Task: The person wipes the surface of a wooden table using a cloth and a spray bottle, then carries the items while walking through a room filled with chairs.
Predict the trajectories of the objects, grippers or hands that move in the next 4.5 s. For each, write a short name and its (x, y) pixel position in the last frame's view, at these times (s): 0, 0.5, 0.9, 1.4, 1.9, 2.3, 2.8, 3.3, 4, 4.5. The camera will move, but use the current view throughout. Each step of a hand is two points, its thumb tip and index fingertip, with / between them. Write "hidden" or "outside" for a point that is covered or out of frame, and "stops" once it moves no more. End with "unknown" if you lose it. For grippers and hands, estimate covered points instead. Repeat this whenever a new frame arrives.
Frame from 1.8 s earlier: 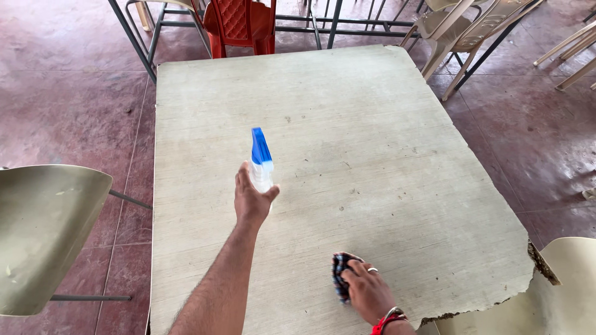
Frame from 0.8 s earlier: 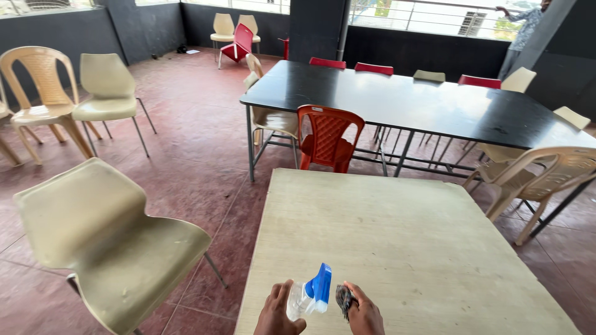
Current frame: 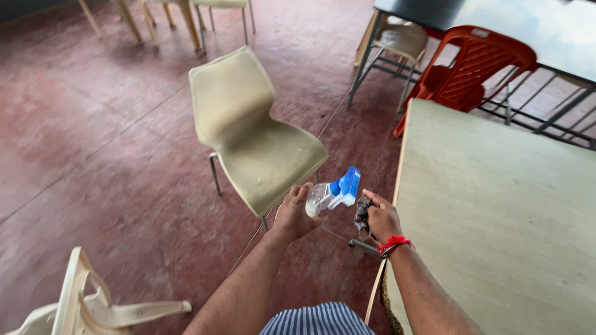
clear spray bottle with blue nozzle: (318, 199) (314, 166) (328, 142) (321, 126) (302, 109) (309, 95) (330, 70) (335, 44) (315, 1) outside
dark checkered cloth: (362, 214) (356, 182) (367, 173) (367, 169) (366, 165) (365, 162) (363, 85) (360, 44) outside outside
left hand: (318, 222)/(310, 183) (315, 185)/(306, 155) (328, 158)/(320, 132) (318, 138)/(314, 114) (297, 122)/(296, 100) (308, 108)/(304, 86) (332, 83)/(322, 63) (339, 55)/(327, 39) (314, 9)/outside outside
right hand: (370, 207)/(362, 190) (355, 169)/(353, 160) (368, 165)/(367, 156) (366, 186)/(368, 183) (364, 181)/(362, 179) (366, 154)/(360, 149) (363, 78)/(358, 77) (354, 33)/(349, 45) outside outside

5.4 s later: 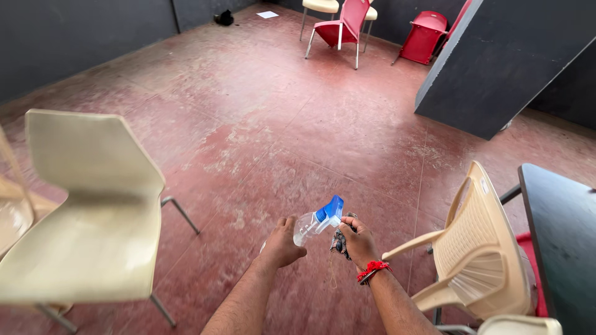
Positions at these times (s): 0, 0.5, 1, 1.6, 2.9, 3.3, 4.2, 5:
clear spray bottle with blue nozzle: (305, 228) (304, 214) (301, 202) (318, 202) (320, 149) (329, 140) (396, 152) (482, 188)
dark checkered cloth: (341, 241) (342, 230) (336, 216) (339, 219) (338, 161) (339, 159) (400, 172) (492, 207)
left hand: (303, 254)/(293, 217) (302, 237)/(293, 201) (295, 227)/(289, 193) (308, 220)/(311, 188) (307, 159)/(316, 141) (315, 148)/(329, 133) (379, 155)/(397, 147) (464, 188)/(483, 183)
right hand: (342, 225)/(338, 222) (344, 216)/(342, 211) (337, 206)/(336, 198) (340, 211)/(338, 202) (338, 153)/(341, 152) (342, 152)/(349, 152) (406, 165)/(410, 169) (502, 203)/(505, 205)

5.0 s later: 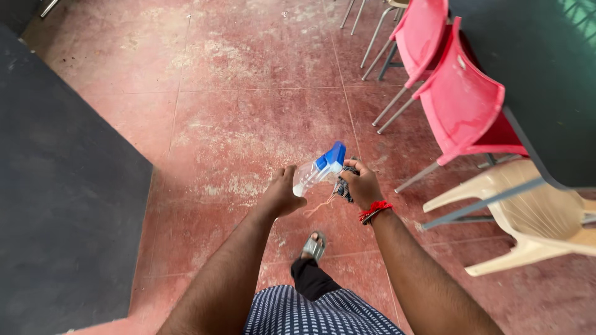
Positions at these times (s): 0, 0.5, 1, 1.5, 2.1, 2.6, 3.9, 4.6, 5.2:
clear spray bottle with blue nozzle: (306, 177) (309, 155) (304, 143) (306, 145) (307, 125) (299, 116) (295, 73) (290, 75) (292, 99)
dark checkered cloth: (344, 185) (343, 162) (338, 154) (340, 160) (345, 138) (337, 130) (334, 73) (328, 64) (329, 84)
left hand: (303, 204)/(294, 166) (308, 178)/(297, 146) (301, 164)/(292, 136) (302, 164)/(295, 134) (306, 148)/(295, 119) (299, 138)/(285, 110) (292, 93)/(284, 71) (297, 95)/(277, 76) (298, 118)/(276, 100)
right hand: (343, 172)/(341, 164) (342, 151)/(340, 145) (337, 142)/(336, 137) (338, 149)/(338, 145) (343, 127)/(343, 122) (339, 122)/(334, 114) (333, 74)/(337, 68) (329, 64)/(326, 55) (331, 82)/(328, 75)

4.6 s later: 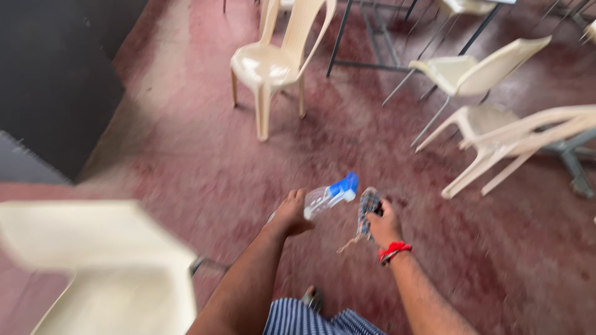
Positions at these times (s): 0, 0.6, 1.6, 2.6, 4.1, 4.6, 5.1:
clear spray bottle with blue nozzle: (317, 202) (300, 232) (295, 263) (370, 292) (433, 225) (457, 243) (490, 247)
dark checkered cloth: (368, 211) (357, 233) (358, 273) (420, 317) (466, 265) (488, 282) (516, 297)
left hand: (311, 230)/(304, 194) (293, 260)/(283, 222) (285, 294)/(281, 248) (351, 316)/(360, 271) (412, 233)/(430, 212) (431, 245)/(451, 231) (463, 246)/(487, 234)
right hand: (368, 213)/(372, 200) (360, 234)/(361, 222) (360, 276)/(366, 263) (422, 320)/(426, 307) (469, 265)/(478, 264) (491, 281)/(497, 285) (524, 298)/(540, 306)

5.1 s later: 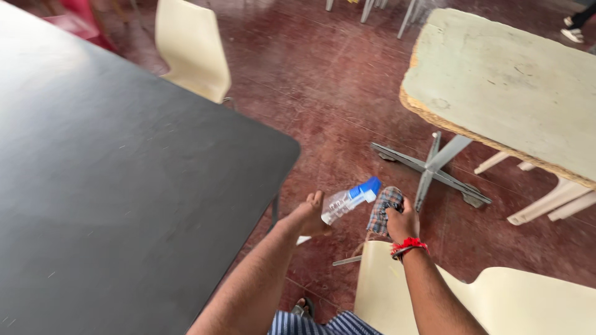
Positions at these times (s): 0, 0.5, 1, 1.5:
clear spray bottle with blue nozzle: (336, 206) (381, 180) (389, 165) (355, 162)
dark checkered cloth: (385, 209) (415, 200) (429, 190) (435, 162)
left hand: (328, 236)/(322, 195) (372, 204)/(368, 166) (380, 183)/(380, 152) (352, 180)/(345, 155)
right hand: (389, 207)/(397, 194) (425, 204)/(430, 183) (436, 187)/(432, 179) (440, 160)/(450, 145)

